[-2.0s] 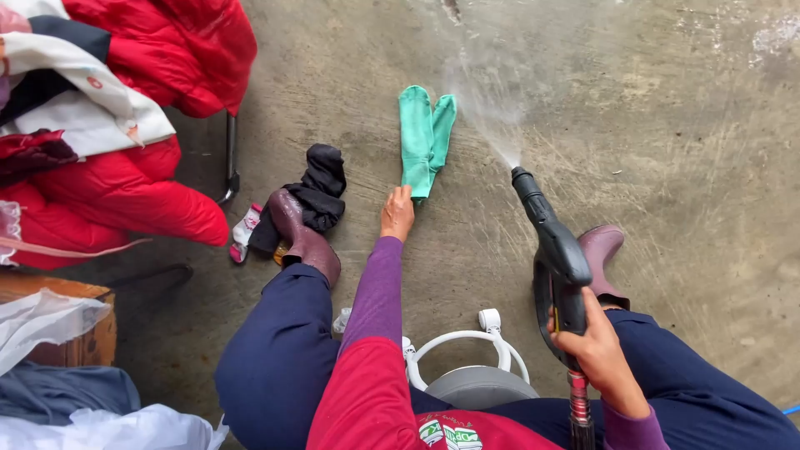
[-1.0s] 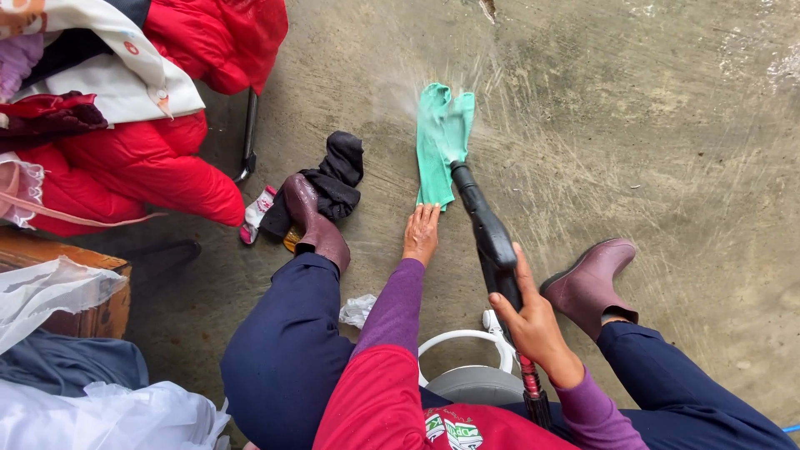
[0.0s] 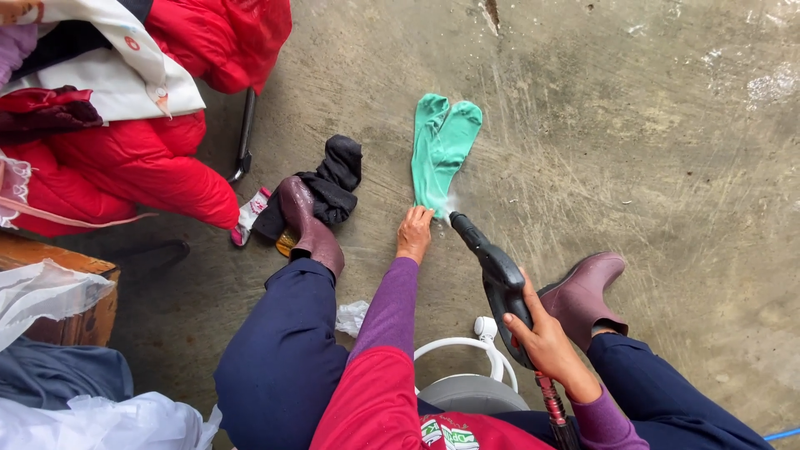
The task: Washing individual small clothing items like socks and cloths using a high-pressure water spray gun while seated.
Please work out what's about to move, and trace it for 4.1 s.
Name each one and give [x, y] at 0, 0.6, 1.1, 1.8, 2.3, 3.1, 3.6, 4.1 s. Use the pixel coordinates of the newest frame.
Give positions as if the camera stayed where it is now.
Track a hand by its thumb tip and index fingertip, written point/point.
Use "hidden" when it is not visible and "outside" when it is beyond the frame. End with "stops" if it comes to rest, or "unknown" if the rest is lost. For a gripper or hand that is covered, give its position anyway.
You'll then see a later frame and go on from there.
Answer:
black high-pressure spray gun: [500, 271] [495, 238] [523, 233] [494, 277] [499, 264] [491, 314] [473, 287] [516, 312]
pair of mint green socks: [440, 153] [424, 157] [421, 162] [420, 161] [422, 176] [421, 190] [418, 184] [423, 201]
left hand: [429, 216]/[433, 211] [433, 220]/[433, 208] [429, 192]/[430, 194] [439, 207]/[435, 207] [441, 225]/[438, 224] [442, 233]/[439, 235] [440, 239]/[439, 241] [445, 250]/[442, 250]
right hand: [506, 317]/[520, 269] [499, 292]/[516, 242] [529, 289]/[550, 236] [502, 328]/[520, 276] [506, 316]/[527, 259] [503, 362]/[518, 307] [485, 334]/[497, 274] [519, 359]/[538, 304]

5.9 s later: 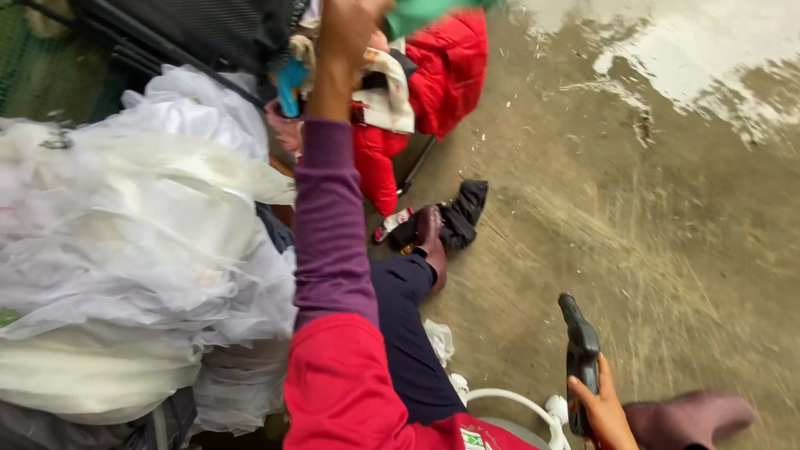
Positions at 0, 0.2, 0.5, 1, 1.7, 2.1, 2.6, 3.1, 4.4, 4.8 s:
black high-pressure spray gun: [582, 341] [575, 334] [571, 326] [562, 329] [567, 373] [567, 373] [567, 373] [567, 373] [617, 346] [591, 338]
small black leggings: [455, 221] [455, 221] [455, 221] [464, 224] [606, 214] [613, 261] [644, 258] [596, 224] [537, 214] [540, 218]
right hand: [572, 379]/[596, 351] [567, 371]/[590, 347] [563, 364]/[586, 343] [552, 362]/[578, 339] [623, 265]/[644, 237] [645, 271]/[664, 260] [709, 281]/[716, 267] [602, 242]/[628, 216] [598, 374]/[600, 385] [588, 375]/[597, 375]

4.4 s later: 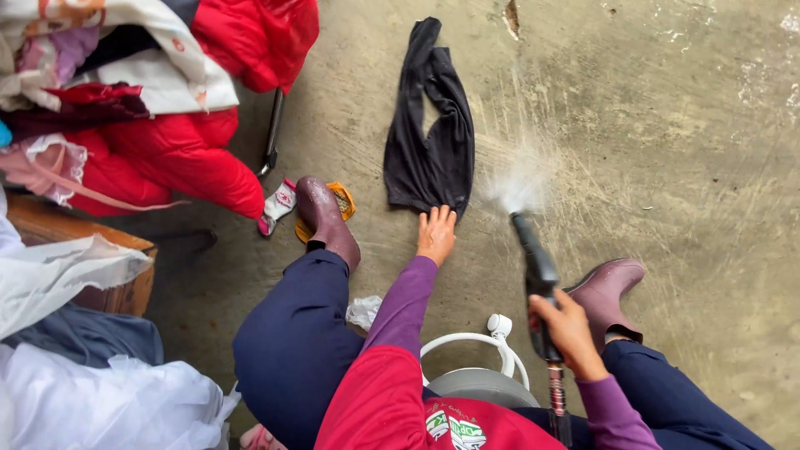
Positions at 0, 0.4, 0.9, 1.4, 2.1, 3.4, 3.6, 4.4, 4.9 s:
black high-pressure spray gun: [540, 273] [520, 284] [484, 272] [474, 280] [520, 263] [535, 218] [508, 264] [491, 224] [522, 239]
small black leggings: [429, 144] [432, 148] [429, 146] [428, 149] [430, 148] [439, 161] [440, 182] [433, 160] [437, 163]
left hand: [452, 237]/[453, 212] [459, 243]/[462, 220] [460, 246]/[460, 227] [467, 247]/[461, 220] [470, 253]/[461, 225] [470, 257]/[461, 244] stops
right hand: [528, 301]/[532, 308] [524, 317]/[530, 310] [493, 310]/[499, 285] [488, 315]/[495, 297] [522, 293]/[534, 293] [535, 253]/[545, 257] [518, 276]/[526, 277] [500, 262]/[510, 270] [525, 272]/[534, 276]

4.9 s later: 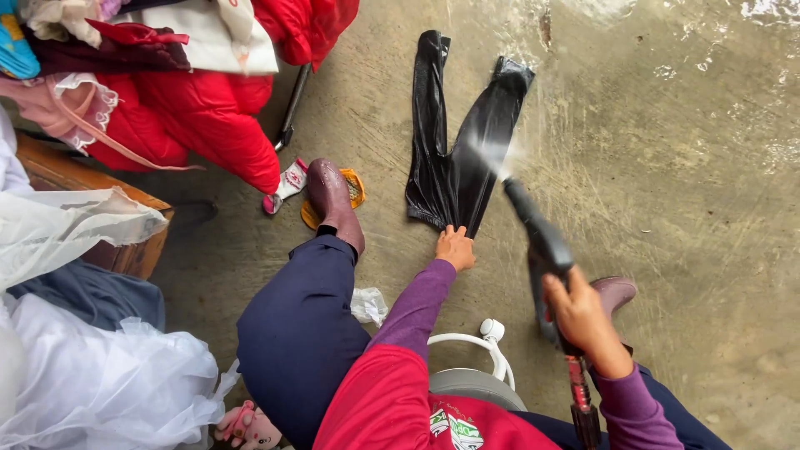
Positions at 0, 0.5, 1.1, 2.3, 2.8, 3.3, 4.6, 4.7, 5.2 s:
black high-pressure spray gun: [546, 245] [518, 285] [503, 208] [568, 217] [539, 258] [503, 278] [573, 272] [577, 267] [645, 277]
small black leggings: [454, 162] [454, 163] [444, 159] [454, 176] [454, 175] [451, 173] [452, 173] [451, 163] [511, 91]
left hand: [473, 259]/[467, 249] [462, 265]/[468, 238] [475, 270]/[467, 244] [470, 277]/[466, 262] [466, 264]/[465, 262] [468, 263]/[466, 258] [444, 234]/[448, 225] [448, 214]/[448, 216] [499, 107]/[492, 88]
right hand: [542, 278]/[548, 283] [522, 314]/[526, 308] [507, 249]/[513, 241] [560, 252]/[565, 253] [537, 287]/[543, 290] [506, 309]/[512, 305] [572, 304]/[567, 319] [581, 302]/[574, 318] [640, 316]/[623, 333]

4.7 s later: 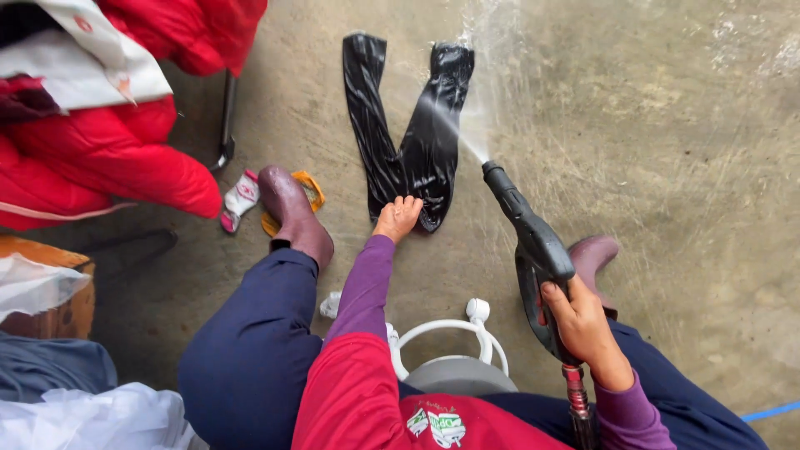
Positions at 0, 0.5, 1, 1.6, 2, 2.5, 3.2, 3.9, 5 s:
black high-pressure spray gun: [541, 247] [607, 252] [498, 292] [489, 279] [467, 305] [453, 255] [500, 240] [494, 255] [441, 259]
small black leggings: [410, 153] [439, 74] [406, 149] [408, 156] [408, 152] [404, 145] [418, 189] [416, 187] [404, 187]
left hand: [417, 205]/[416, 207] [427, 94]/[421, 74] [432, 207]/[428, 207] [431, 218]/[429, 220] [430, 221]/[424, 221] [426, 226]/[419, 224] [436, 257]/[430, 258] [447, 277]/[447, 251] [445, 276]/[445, 257]
right hand: [548, 284]/[545, 301] [605, 294]/[593, 311] [504, 323]/[506, 325] [494, 318]/[499, 303] [476, 341]/[479, 318] [464, 286]/[466, 268] [500, 275]/[507, 277] [500, 278]/[505, 281] [450, 289]/[457, 281]

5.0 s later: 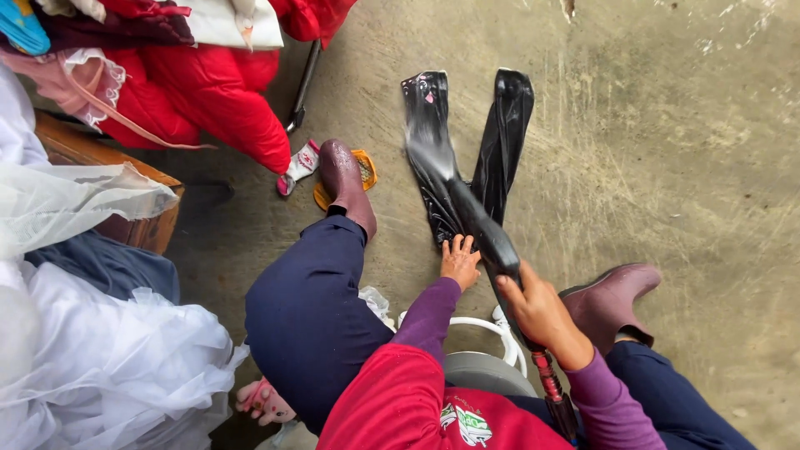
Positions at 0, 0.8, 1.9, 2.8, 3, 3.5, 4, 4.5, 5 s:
black high-pressure spray gun: [494, 245] [536, 303] [611, 247] [536, 258] [547, 255] [558, 257] [572, 258] [528, 258] [570, 254]
small black leggings: [452, 177] [465, 183] [467, 91] hidden hidden hidden hidden hidden hidden
small orange cloth: [361, 171] [361, 171] [361, 171] [361, 171] [373, 171] [462, 136] [486, 135] [474, 140] [506, 139]
left hand: [478, 272]/[481, 253] [460, 264]/[489, 245] [426, 74]/[447, 56] [356, 137]/[358, 140] [358, 157]/[361, 153] [434, 149]/[444, 126] [457, 165]/[470, 153] [452, 176]/[451, 179] [467, 134]/[467, 127]
right hand: [500, 275]/[505, 270] [541, 332]/[542, 333] [607, 280]/[599, 294] [539, 288]/[540, 305] [550, 283]/[547, 301] [561, 288]/[555, 298] [572, 291]/[565, 301] [533, 287]/[531, 284] [566, 283]/[562, 288]

